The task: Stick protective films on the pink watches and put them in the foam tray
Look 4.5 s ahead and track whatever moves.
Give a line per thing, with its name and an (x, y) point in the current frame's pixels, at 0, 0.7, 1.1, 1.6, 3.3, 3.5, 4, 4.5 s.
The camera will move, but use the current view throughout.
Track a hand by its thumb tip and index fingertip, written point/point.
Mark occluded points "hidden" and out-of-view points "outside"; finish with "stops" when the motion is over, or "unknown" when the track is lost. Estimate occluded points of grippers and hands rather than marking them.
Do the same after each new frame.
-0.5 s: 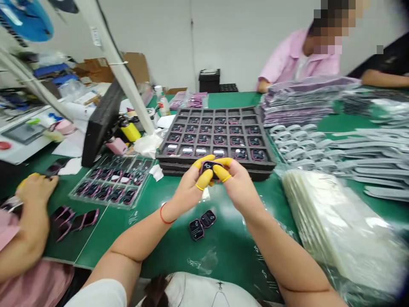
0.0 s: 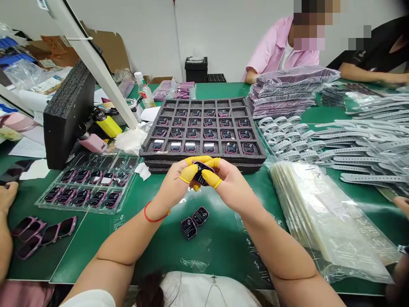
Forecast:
pink watch with printed film: (201, 173) (203, 172) (202, 172) (200, 168) hidden hidden (239, 113) (239, 113)
pink watch with printed film: (189, 228) (189, 228) (189, 228) (189, 228) (188, 229) (182, 226) (157, 174) (163, 120)
pink watch with printed film: (201, 217) (201, 217) (201, 217) (201, 217) (201, 217) (201, 217) (200, 216) (200, 205)
left hand: (202, 164)/(211, 162) (202, 161)/(213, 162) (203, 163)/(213, 163) (197, 148)/(211, 163) (192, 235)/(188, 218) (185, 231)/(182, 215) (163, 178)/(160, 162) (173, 109)/(171, 106)
right hand: (197, 172)/(194, 167) (200, 174)/(197, 166) (199, 173)/(196, 165) (195, 165)/(195, 162) (217, 188)/(220, 193) (207, 213)/(214, 201) (196, 220)/(200, 205) (198, 215)/(198, 196)

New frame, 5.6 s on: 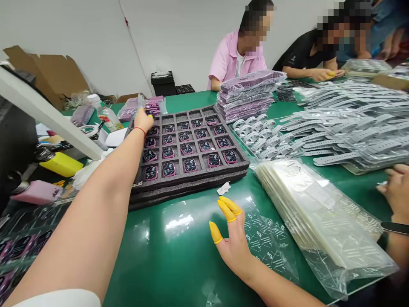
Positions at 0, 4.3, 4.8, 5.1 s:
left hand: (163, 115)/(160, 111) outside outside outside
right hand: (215, 221)/(218, 200) outside unknown

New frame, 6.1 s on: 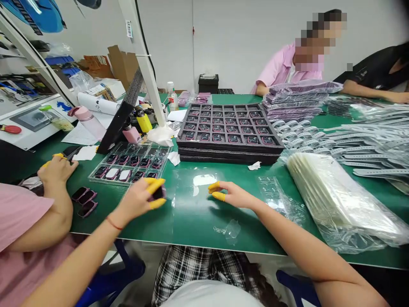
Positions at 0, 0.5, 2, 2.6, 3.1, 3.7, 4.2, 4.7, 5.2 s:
pink watch with black screen: (158, 193) (219, 203) (211, 199) (210, 200) (228, 199) (210, 198) (234, 198) stops
pink watch with black screen: (104, 203) (104, 203) (104, 203) (104, 203) (191, 197) (211, 197) stops
pink watch with black screen: (86, 197) (86, 197) hidden hidden (106, 199) (180, 196) (196, 197) stops
pink watch with black screen: (88, 208) (88, 208) (88, 208) (88, 208) (88, 208) (88, 208) (100, 210) (135, 209) (211, 231)
small white wipe: (254, 165) (254, 165) (254, 165) (254, 165) (254, 165) (254, 165) (254, 165) (253, 166) (217, 221)
left hand: (163, 197)/(164, 182) (192, 203)/(193, 183) (128, 188)/(121, 182) (104, 189)/(94, 187) (105, 190)/(97, 187) (180, 195)/(177, 188) (109, 213)/(116, 202) (144, 212)/(148, 201) (208, 240)/(208, 212)
right hand: (213, 196)/(209, 193) (217, 187)/(213, 183) (214, 207)/(208, 189) (204, 210)/(204, 194) (193, 205)/(192, 196) (215, 208)/(211, 191) (237, 188)/(232, 177) (246, 168)/(247, 163) (220, 225)/(216, 222)

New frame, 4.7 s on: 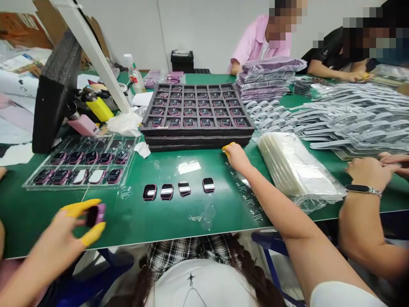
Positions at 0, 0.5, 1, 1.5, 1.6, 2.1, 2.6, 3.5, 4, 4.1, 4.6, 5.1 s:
pink watch with black screen: (95, 216) (183, 220) stops
small white wipe: (226, 150) (188, 212) (184, 213) (182, 211) (178, 219) (196, 214) (186, 222) (188, 212) (187, 215) (187, 220) (188, 226) (188, 228)
left hand: (102, 220)/(105, 206) (182, 232)/(180, 205) (184, 227)/(181, 205) (184, 226)/(180, 204) (184, 226)/(181, 204) (184, 226)/(182, 206) stops
right hand: (219, 153)/(220, 148) (191, 216)/(188, 214) (189, 219)/(184, 218) (190, 213)/(186, 215) (185, 218)/(181, 219) (202, 214)/(196, 214) (194, 223)/(187, 224) (195, 214)/(189, 212) (194, 221)/(189, 218) (193, 226)/(188, 222) (194, 231)/(188, 227) (194, 231)/(189, 228)

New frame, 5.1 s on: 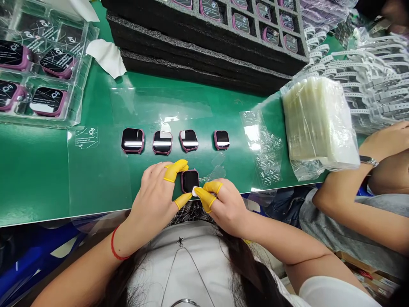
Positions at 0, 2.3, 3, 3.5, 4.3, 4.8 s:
pink watch with black screen: (190, 181) (150, 181) (184, 179) (158, 174) (82, 157) (82, 157)
small white wipe: (196, 191) (218, 173) (189, 186) (219, 177) (218, 130) (224, 137)
left hand: (187, 189)/(186, 166) (166, 189)/(163, 160) (183, 186)/(183, 163) unknown
right hand: (203, 195)/(196, 191) (229, 174)/(220, 171) (198, 193)/(190, 193) (229, 179)/(219, 175) (225, 131)/(219, 133) (230, 138)/(225, 140)

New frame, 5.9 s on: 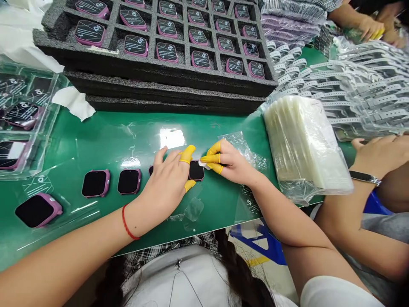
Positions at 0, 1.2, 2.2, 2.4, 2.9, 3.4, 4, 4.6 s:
pink watch with black screen: (152, 171) (158, 176) (156, 180) (157, 179) (156, 181) (153, 184) hidden hidden
small white wipe: (203, 163) (208, 165) (154, 174) (159, 192) (167, 169) (168, 198) (122, 191) (127, 192)
left hand: (186, 177)/(193, 158) (155, 185)/(159, 151) (148, 184)/(153, 156) (149, 185)/(153, 158) (148, 186)/(156, 162) (142, 190)/(147, 176) (117, 189)/(122, 179) (114, 188)/(122, 169)
right hand: (209, 162)/(202, 163) (213, 164)/(203, 164) (160, 177)/(164, 178) (167, 187)/(166, 191) (172, 170)/(168, 170) (178, 197)/(167, 198) (129, 189)/(133, 191) (134, 194)/(138, 197)

